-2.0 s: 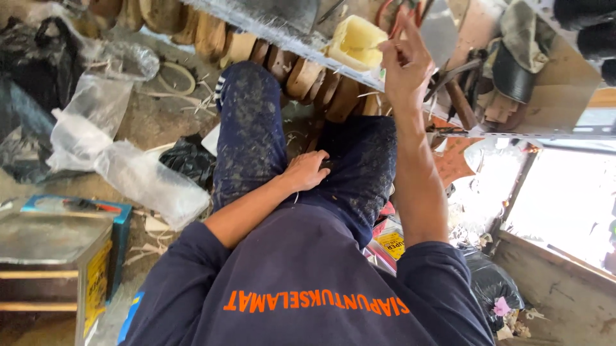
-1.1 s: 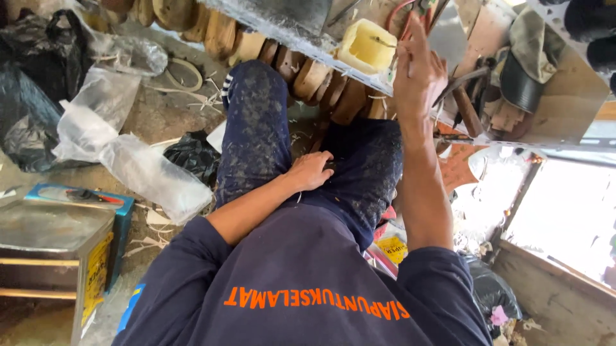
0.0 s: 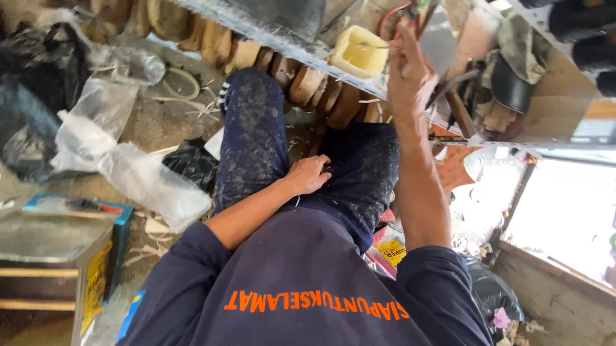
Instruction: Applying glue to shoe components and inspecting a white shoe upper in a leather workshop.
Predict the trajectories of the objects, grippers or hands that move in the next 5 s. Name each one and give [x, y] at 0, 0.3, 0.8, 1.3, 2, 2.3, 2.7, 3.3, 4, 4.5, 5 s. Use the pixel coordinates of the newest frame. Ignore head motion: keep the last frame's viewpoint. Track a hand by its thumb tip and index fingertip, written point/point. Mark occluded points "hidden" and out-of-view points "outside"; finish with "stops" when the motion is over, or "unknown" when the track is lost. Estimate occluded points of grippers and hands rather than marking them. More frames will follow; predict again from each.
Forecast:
thin stirring stick: [375, 46] [374, 51] [371, 57] [373, 67] [386, 76] [387, 76] [384, 64] [381, 50] hidden hidden hidden
left hand: [329, 174]/[329, 161] [329, 174]/[329, 160] [330, 175]/[330, 162] [331, 173]/[330, 161] [371, 83]/[338, 45] [371, 78]/[341, 41] [371, 77]/[343, 42] [375, 77]/[343, 44] [380, 74]/[349, 42] [378, 76]/[346, 46] [375, 78]/[347, 48]
right hand: [391, 46]/[391, 31] [386, 46]/[387, 29] [389, 44]/[386, 23] [390, 66]/[391, 38] [407, 82]/[407, 64] [404, 85]/[406, 68] [390, 58]/[392, 37] [396, 52]/[393, 30] [392, 59]/[388, 35] [396, 56]/[389, 36] [396, 56]/[394, 34]

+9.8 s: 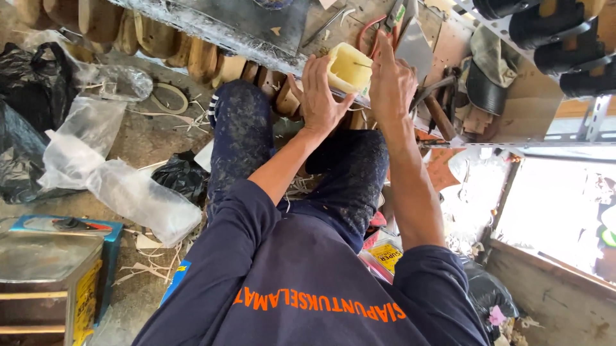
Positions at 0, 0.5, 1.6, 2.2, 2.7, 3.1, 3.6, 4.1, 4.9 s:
pale yellow plastic glue tub: [348, 68] [350, 69] [347, 68] [348, 67] [355, 69] [351, 68] [354, 68] [351, 68] [362, 65]
thin stirring stick: [362, 64] hidden hidden hidden hidden [364, 88] [376, 84] [389, 113] hidden
left hand: [356, 94]/[330, 61] [356, 93]/[330, 61] [358, 94]/[331, 60] [357, 95]/[331, 60] [357, 94]/[331, 60] [356, 93]/[329, 59] [356, 93]/[330, 59] [356, 90]/[330, 58] [333, 123]/[338, 114]
right hand: [376, 63]/[376, 39] [378, 69]/[375, 46] [366, 60]/[367, 38] [365, 66]/[361, 41] [377, 64]/[376, 42] [383, 84]/[378, 69] [390, 95]/[415, 77] [407, 122]/[432, 107] [460, 36]/[459, 41]

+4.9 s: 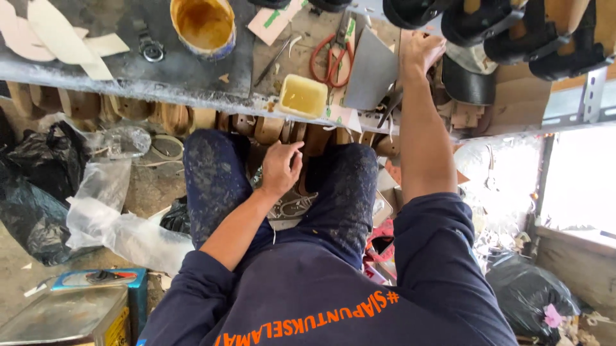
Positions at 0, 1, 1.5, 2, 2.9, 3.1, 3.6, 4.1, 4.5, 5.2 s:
white shoe upper on a last: hidden hidden hidden hidden [238, 230] [232, 226] [234, 237] [289, 291] [319, 324] [327, 324]
left hand: [298, 153]/[302, 143] [295, 162]/[297, 151] [291, 165]/[292, 155] [296, 172]/[299, 161] [208, 224]/[249, 200] [198, 222]/[239, 194] [200, 239]/[250, 205] [283, 329]/[281, 240] outside/[318, 277] outside/[326, 283]
right hand: [421, 32]/[422, 35] [414, 81]/[428, 57] unknown

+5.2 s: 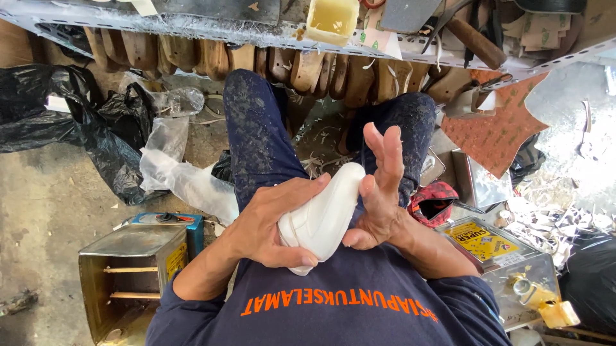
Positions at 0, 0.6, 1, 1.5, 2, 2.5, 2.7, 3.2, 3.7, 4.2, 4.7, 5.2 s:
white shoe upper on a last: [322, 217] [323, 221] [322, 218] [323, 215] [322, 213] [321, 209] [313, 203] [317, 202] [311, 201] [310, 201] [308, 200] [306, 198]
left hand: [315, 263]/[323, 177] [316, 268]/[327, 181] [315, 266]/[327, 181] [314, 263]/[326, 179] [313, 256]/[325, 172] [314, 245]/[325, 164] [311, 233]/[319, 154] [317, 226]/[323, 154] [305, 205]/[318, 152] [304, 203]/[318, 153] [302, 199]/[314, 152] [299, 196]/[313, 150]
right hand: [346, 246]/[370, 186] [373, 246]/[361, 205] [376, 239]/[363, 194] [361, 252]/[360, 214] [361, 245]/[360, 206] [349, 238]/[346, 207] [349, 226]/[338, 220] [356, 216]/[353, 169] [345, 231]/[334, 205] [342, 221]/[338, 187] [336, 235]/[325, 211] [332, 227]/[327, 206]

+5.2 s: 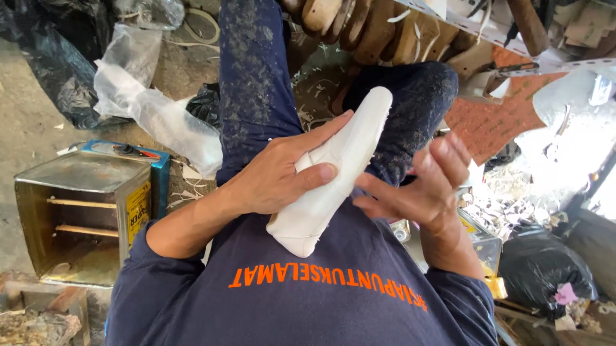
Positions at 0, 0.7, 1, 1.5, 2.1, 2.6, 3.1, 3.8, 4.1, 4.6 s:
white shoe upper on a last: [333, 171] [298, 128] [291, 120] [288, 116] [273, 101] [272, 97] [295, 107] [339, 157] [341, 159] [335, 156]
left hand: [333, 170]/[347, 114] [296, 141]/[300, 80] [290, 138]/[294, 74] [289, 134]/[288, 69] [258, 89]/[269, 56] [253, 80]/[261, 44] [284, 91]/[292, 37] [341, 152]/[348, 87] [345, 155]/[351, 91] [337, 151]/[344, 88]
right hand: [351, 206]/[356, 185] [415, 23]/outside [404, 21]/outside [390, 25]/outside outside outside [366, 185]/[384, 128] [389, 232]/[377, 186] [384, 221]/[368, 173] [382, 225]/[365, 174]

